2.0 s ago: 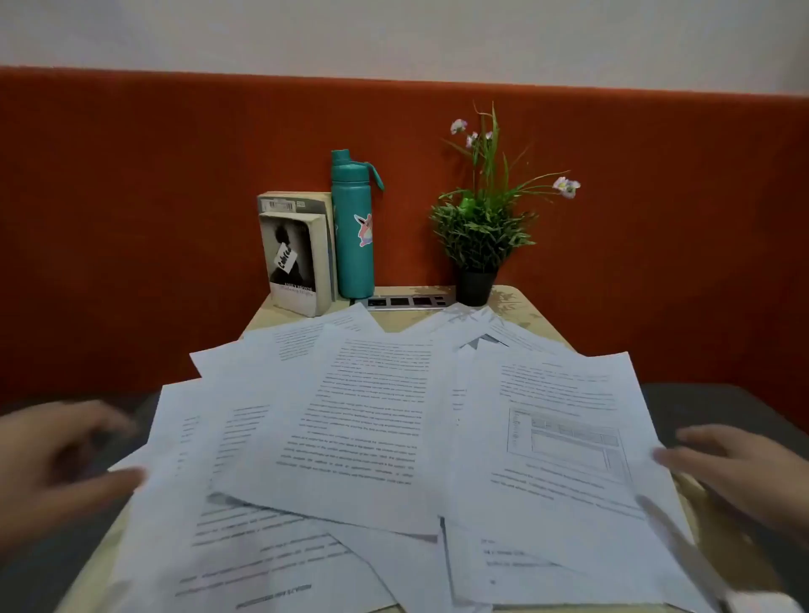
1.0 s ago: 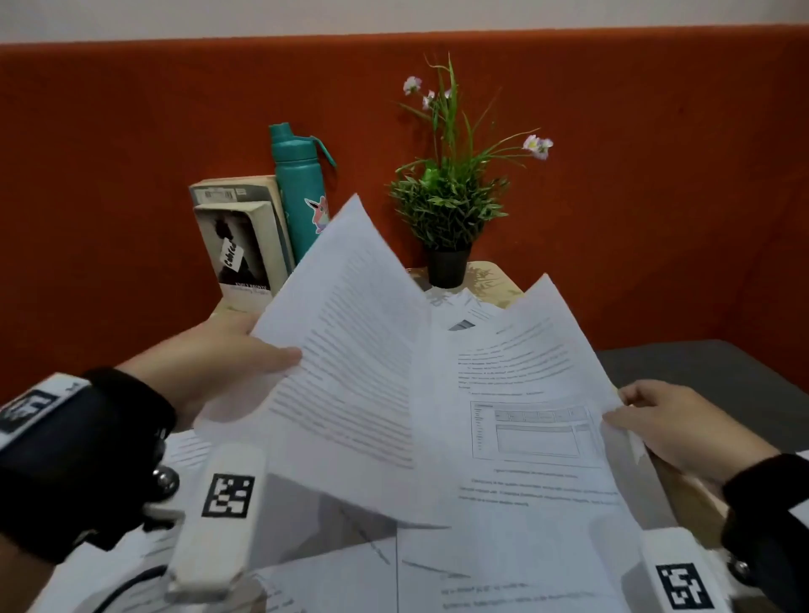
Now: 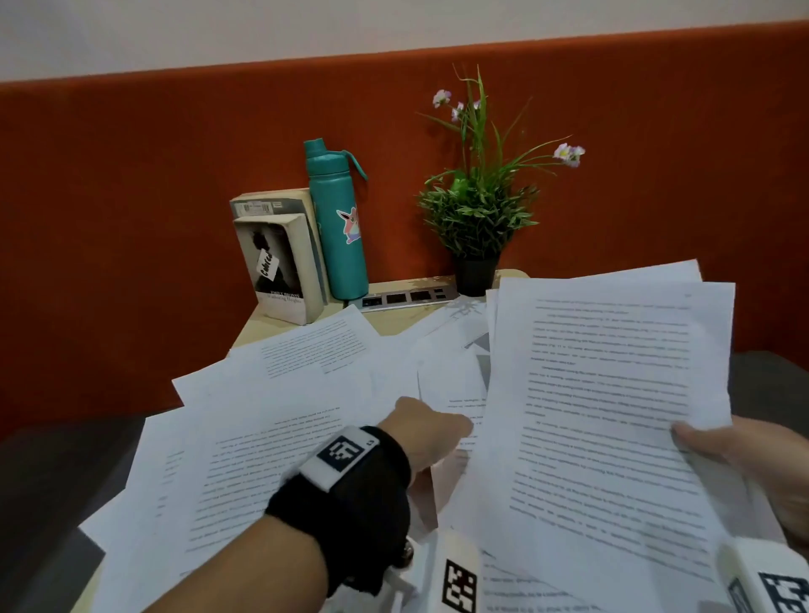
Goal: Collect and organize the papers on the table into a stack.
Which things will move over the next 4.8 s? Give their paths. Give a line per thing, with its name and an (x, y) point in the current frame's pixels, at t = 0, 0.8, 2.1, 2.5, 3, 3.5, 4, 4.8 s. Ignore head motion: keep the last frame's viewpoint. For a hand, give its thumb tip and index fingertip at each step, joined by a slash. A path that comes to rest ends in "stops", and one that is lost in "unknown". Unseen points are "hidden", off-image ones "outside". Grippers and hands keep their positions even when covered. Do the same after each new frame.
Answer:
stack of printed papers: (604, 436) (445, 417) (307, 474) (301, 476) (300, 476) (299, 476) (284, 454) (385, 414)
sheet with diagram: hidden hidden (485, 466) (493, 450) (481, 446) (467, 436) (483, 395) (396, 400)
left hand: (465, 419)/(435, 422) (396, 416)/(402, 382) (239, 514)/(255, 470) (235, 504)/(253, 459) unknown
right hand: (651, 436)/(645, 425) (610, 410)/(620, 387) (513, 446)/(579, 433) (554, 418)/(582, 399) (530, 425)/(542, 434) (487, 409)/(519, 407) (528, 365)/(522, 361) (462, 352)/(457, 342)

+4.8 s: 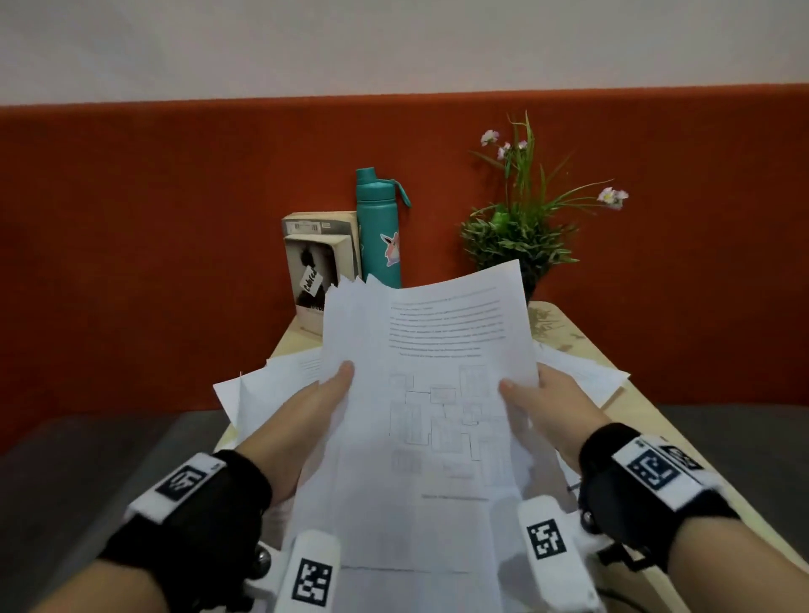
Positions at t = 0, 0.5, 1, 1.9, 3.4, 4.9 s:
stack of printed papers: (423, 436) (443, 397) hidden hidden (470, 437) (506, 413)
sheet with diagram: (436, 423) (443, 391) hidden hidden hidden hidden
text sheet with bold heading: hidden hidden hidden hidden (470, 437) (506, 413)
printed text sheet: (317, 373) (317, 373) (317, 373) hidden (339, 393) (357, 358)
left hand: (364, 370)/(384, 370) (388, 386)/(398, 348) unknown
right hand: (502, 382)/(495, 371) (488, 389)/(468, 362) unknown

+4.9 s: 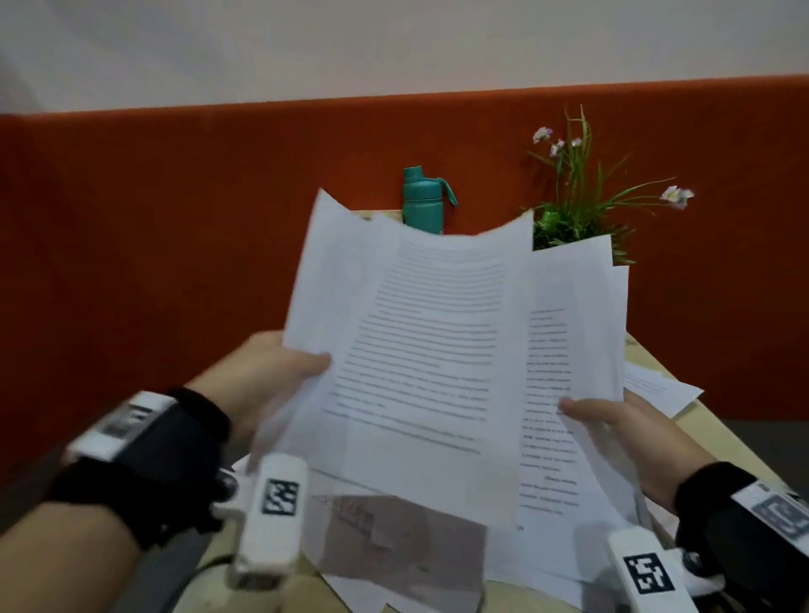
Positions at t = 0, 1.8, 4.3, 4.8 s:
stack of printed papers: (562, 417) (565, 439) (386, 454) (382, 447)
printed text sheet: (411, 354) (567, 426) hidden hidden
sheets with text and tables: hidden (332, 440) (386, 449) (382, 441)
sheets with gray screenshots: hidden hidden (539, 404) (541, 384)
left hand: (321, 368)/(337, 362) (266, 429)/(276, 421) (337, 465)/(343, 435) (330, 445)/(344, 415)
right hand: (563, 407)/(547, 394) (620, 457)/(603, 431) (577, 401)/(595, 382) (560, 370)/(569, 369)

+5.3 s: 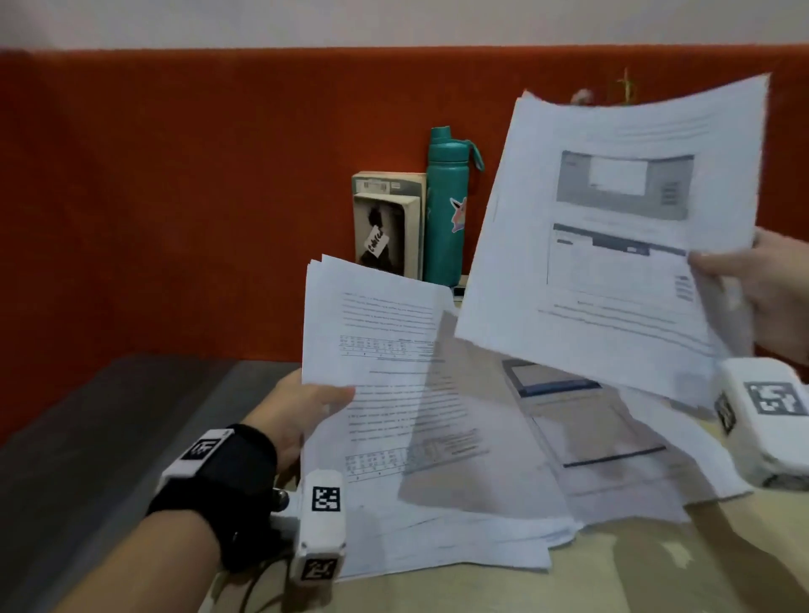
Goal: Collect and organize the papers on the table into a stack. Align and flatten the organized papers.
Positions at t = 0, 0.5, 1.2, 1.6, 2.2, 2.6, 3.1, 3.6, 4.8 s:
stack of printed papers: (404, 417) (420, 421) (402, 414) (382, 415) (413, 435) (447, 424) (489, 326) (503, 266) (509, 269)
sheets with gray screenshots: (619, 240) (433, 396) (402, 408) (385, 403) (407, 429) hidden hidden hidden hidden
sheets with blue screenshot: (588, 423) (588, 423) (554, 408) (568, 381) (554, 331) (456, 417) hidden hidden hidden
left hand: (351, 399)/(359, 377) (369, 378)/(366, 366) (334, 425)/(352, 399) (316, 421)/(335, 392) (364, 400)/(369, 377) (403, 411)/(399, 375) (404, 321)/(396, 287) (423, 242)/(399, 213) (429, 236)/(405, 198)
right hand: (679, 252)/(659, 237) (490, 371)/(484, 368) (580, 415)/(603, 416) (613, 380)/(630, 377) (591, 332)/(588, 319) (493, 383)/(516, 378) (545, 323)/(547, 298) (582, 220)/(600, 191) (611, 209)/(639, 192)

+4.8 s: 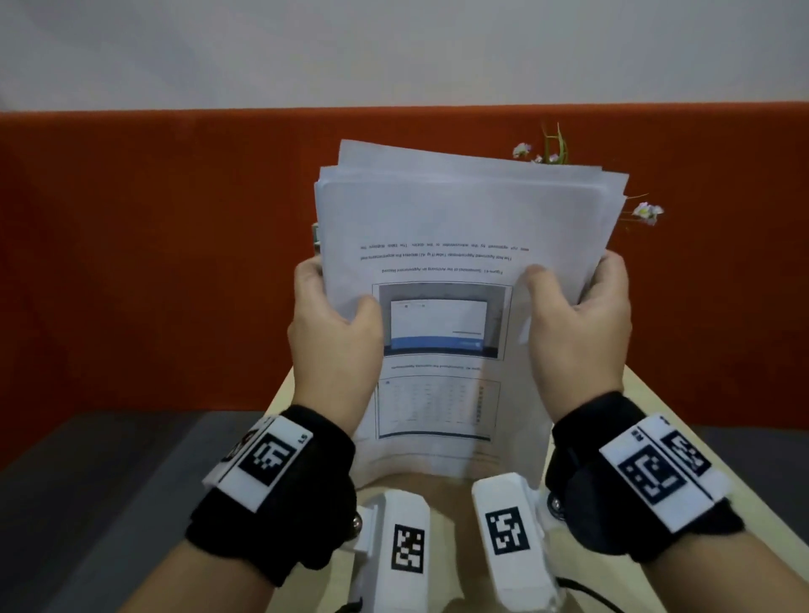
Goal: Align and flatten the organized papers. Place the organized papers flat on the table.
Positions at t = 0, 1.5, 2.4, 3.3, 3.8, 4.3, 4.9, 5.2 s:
stack of printed papers: (449, 322) (434, 329) (441, 340) (450, 302) (441, 316) (437, 330) (443, 335) (430, 334)
left hand: (372, 293)/(345, 258) (423, 216)/(420, 204) (340, 303)/(328, 293) (405, 198)/(420, 184) (361, 283)/(355, 266) (373, 321)/(348, 293) (369, 333)/(361, 315) (351, 355)/(349, 325)
right hand: (536, 264)/(560, 247) (528, 288)/(616, 265) (535, 303)/(542, 300) (495, 256)/(502, 233) (516, 293)/(518, 277) (509, 307)/(519, 292) (517, 328)/(515, 316) (503, 344)/(492, 325)

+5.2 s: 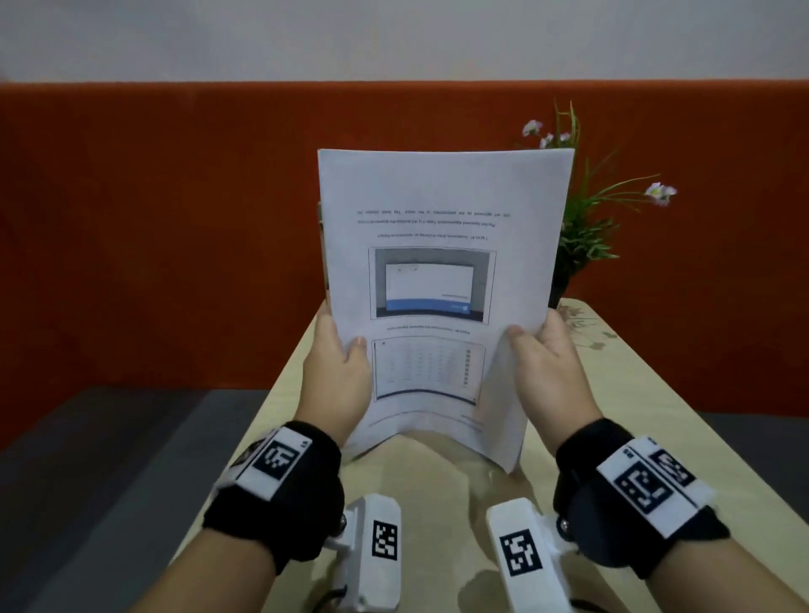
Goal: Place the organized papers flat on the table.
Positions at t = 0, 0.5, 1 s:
stack of printed papers: (436, 310) (330, 432) (342, 489)
left hand: (358, 330)/(355, 300) (258, 412)/(255, 347) (270, 473)/(268, 426)
right hand: (509, 321)/(499, 301) (413, 410)/(407, 393) (430, 473)/(434, 467)

